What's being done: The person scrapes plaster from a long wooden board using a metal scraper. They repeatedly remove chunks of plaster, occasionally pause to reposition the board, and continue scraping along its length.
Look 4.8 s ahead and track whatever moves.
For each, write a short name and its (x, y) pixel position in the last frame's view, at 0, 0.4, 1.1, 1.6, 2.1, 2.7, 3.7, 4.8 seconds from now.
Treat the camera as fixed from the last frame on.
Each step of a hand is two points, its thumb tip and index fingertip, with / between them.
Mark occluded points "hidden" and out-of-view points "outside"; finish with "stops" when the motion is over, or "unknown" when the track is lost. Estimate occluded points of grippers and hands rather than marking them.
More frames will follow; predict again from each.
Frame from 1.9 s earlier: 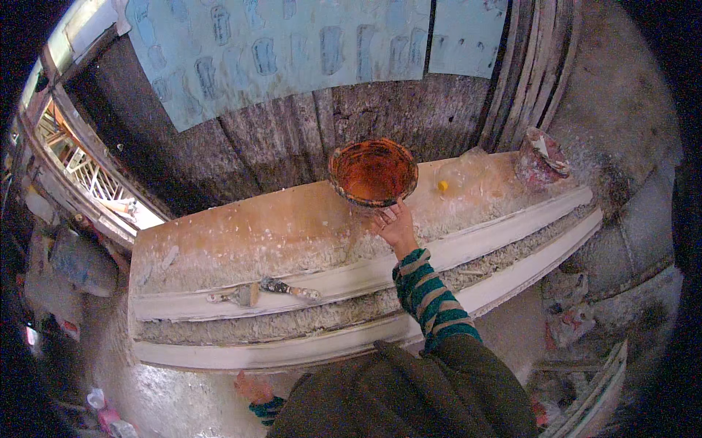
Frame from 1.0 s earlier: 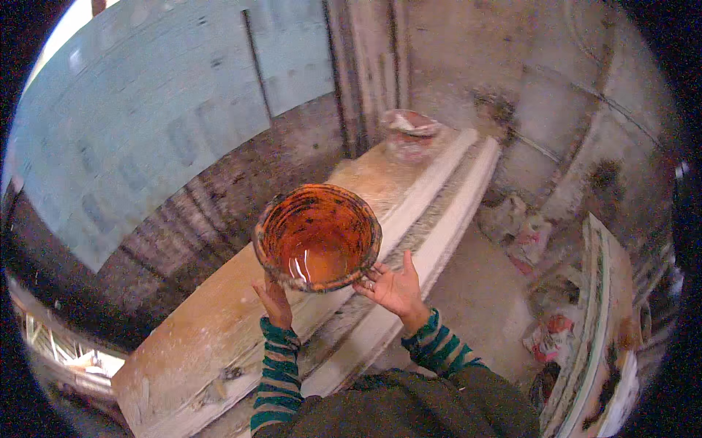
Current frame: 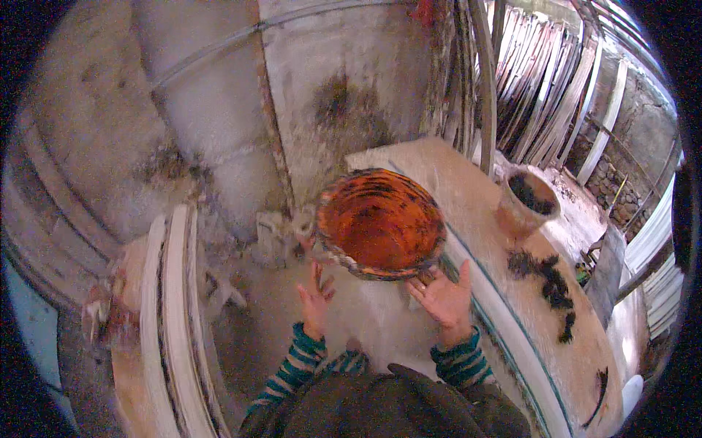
orange bucket: (380, 224) (450, 149) hidden hidden hidden hidden (189, 105) (189, 105)
pink plaster-stained bucket of tools: (110, 315) (110, 315) (110, 315) (110, 315) (131, 319) (132, 318) (132, 240) (223, 172)
left hand: (297, 283)/(314, 263) (309, 222)/(319, 219) (240, 243)/(241, 248) (144, 349)/(143, 342) (109, 345)/(115, 337) (115, 344)/(116, 339) (96, 253)/(104, 248) (234, 158)/(247, 160)
right hand: (467, 261)/(424, 261) (484, 164)/(466, 158) (384, 167)/(377, 175) (291, 156)/(276, 161) (135, 276)/(136, 284) (135, 281)/(137, 285) (111, 240)/(110, 233) (198, 222)/(210, 215)

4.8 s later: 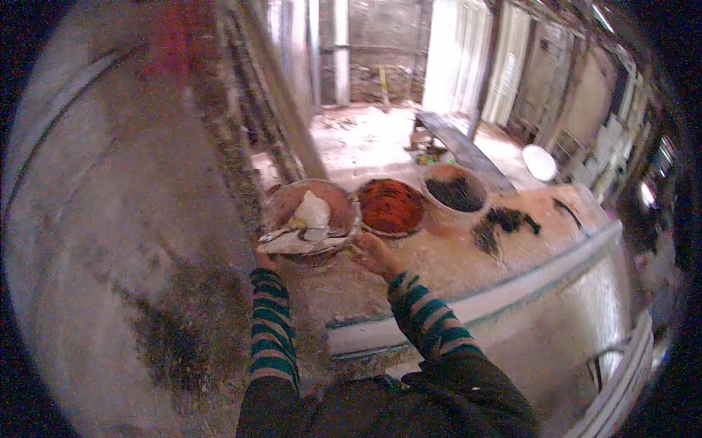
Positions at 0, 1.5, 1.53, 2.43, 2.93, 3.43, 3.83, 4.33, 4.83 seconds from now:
large clear plastic bottle with yellow cap: (453, 428) (453, 428) (453, 428) (453, 428) hidden hidden hidden hidden outside
left hand: (259, 235)/(268, 228) (570, 360)/(572, 352) (572, 363)/(575, 355) unknown
right hand: (361, 235)/(351, 234) outside outside unknown

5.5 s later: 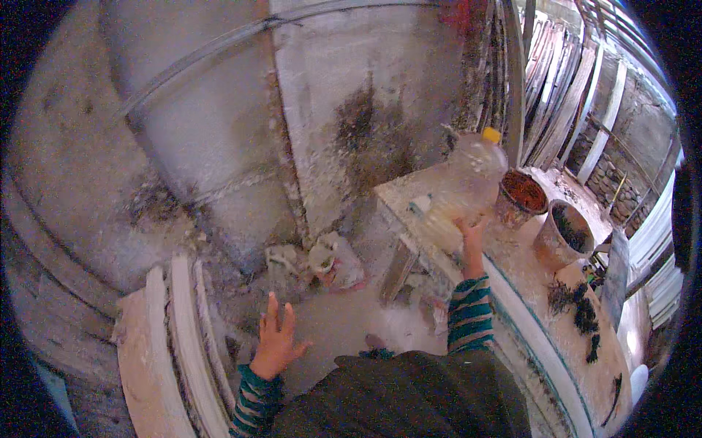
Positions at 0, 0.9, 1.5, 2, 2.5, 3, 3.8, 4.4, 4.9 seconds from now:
large clear plastic bottle with yellow cap: (466, 186) (475, 129) hidden hidden hidden hidden hidden hidden hidden
long white plaster moulding: (190, 350) (190, 350) (190, 350) (190, 350) outside outside outside outside outside
left hand: (308, 345)/(287, 304) (301, 316)/(260, 296) (306, 427)/(265, 437) (324, 434)/outside outside outside outside outside outside
right hand: (455, 217)/(478, 208) (472, 131)/(480, 117) (336, 160)/(334, 139) (274, 347)/(252, 367) (258, 347)/(256, 363) (267, 340)/(252, 358) (263, 328)/(240, 356) (257, 316)/(238, 332) (246, 304)/(221, 323)

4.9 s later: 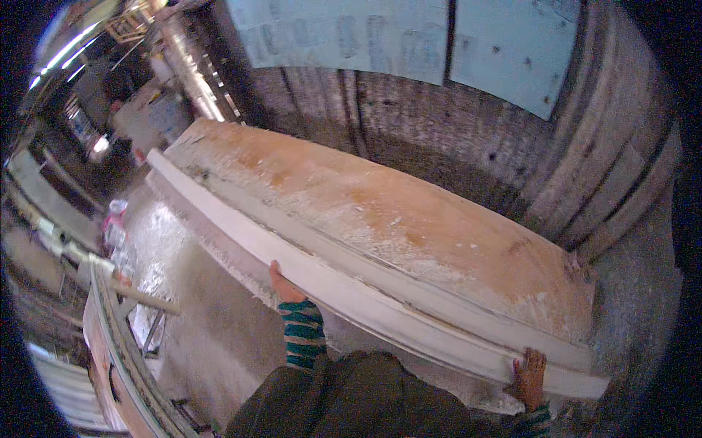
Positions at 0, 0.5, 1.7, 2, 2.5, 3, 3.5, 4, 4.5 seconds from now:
long white plaster moulding: (313, 275) (439, 277) (295, 202) (296, 202) (295, 207) (329, 231) (345, 172) stops
left hand: (274, 261)/(290, 248) (295, 216)/(307, 211) (319, 207)/(311, 216) (323, 205)/(305, 218) (348, 218)/(317, 201) (322, 319)/(296, 293) (251, 381)/(230, 362) (170, 346)/(177, 329) (125, 290)/(132, 280)
right hand: (505, 391)/(513, 361) (518, 355)/(524, 315) (505, 333)/(507, 288) (504, 329)/(511, 281) (498, 339)/(509, 283) (494, 327)/(511, 291) (383, 335)/(394, 303) (171, 340)/(169, 321) (188, 223)/(187, 205)

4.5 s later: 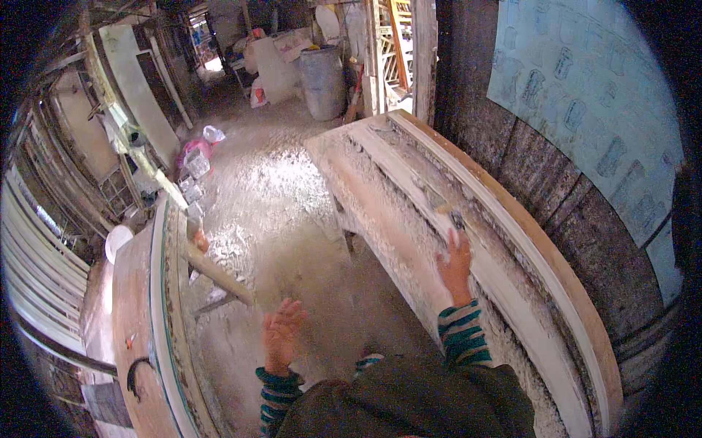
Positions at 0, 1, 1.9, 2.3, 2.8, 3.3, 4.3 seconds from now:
long white plaster moulding: (521, 243) (490, 243) (489, 229) (479, 222) (498, 212) stops
small white plaster piece: hidden (398, 152) (407, 158) (390, 143) (385, 149) (380, 174) (355, 178)
dark-handled metal scraper: (458, 222) (458, 222) (458, 222) (458, 222) (458, 222) (460, 236) (353, 182)
left hand: (270, 315)/(292, 302) (401, 160)/(401, 154) (410, 162)/(406, 155) (383, 143)/(385, 137) (371, 151)/(379, 147) (368, 173)/(384, 168) (350, 176)/(358, 177)
right hand: (435, 258)/(449, 235) (432, 170)/(439, 144) (436, 168)/(442, 147) (434, 175)/(441, 148) (449, 184)/(467, 176) (459, 254)/(467, 240) (353, 199)/(356, 189)

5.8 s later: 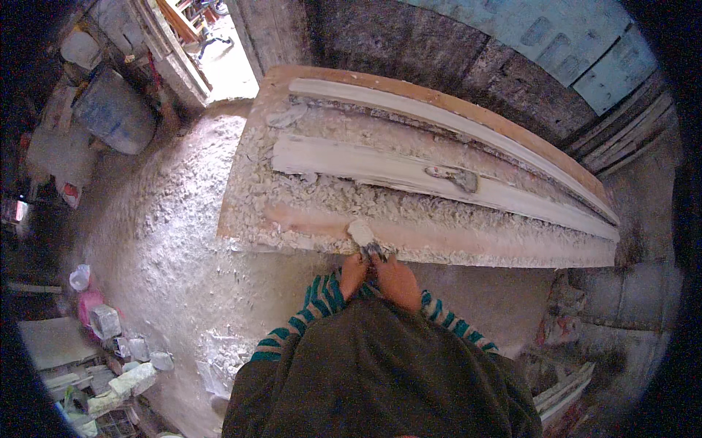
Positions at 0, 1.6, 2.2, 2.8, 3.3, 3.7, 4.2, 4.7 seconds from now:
dark-handled metal scraper: (375, 253) (369, 251) (360, 237) (373, 251) (378, 251) (370, 228) (401, 241) (399, 238)
left hand: (370, 255)/(371, 255) (369, 258)/(367, 256) (369, 259)/(372, 260) (370, 257)/(370, 256) (370, 256)/(372, 258) (367, 255)/(369, 256) (356, 245)/(362, 227) (351, 239)/(351, 229)
right hand: (381, 272)/(378, 256) (374, 268)/(372, 253) (366, 257)/(364, 240) (376, 271)/(376, 249) (381, 270)/(379, 250) (379, 238)/(369, 224) (408, 255)/(401, 240) (406, 254)/(398, 238)

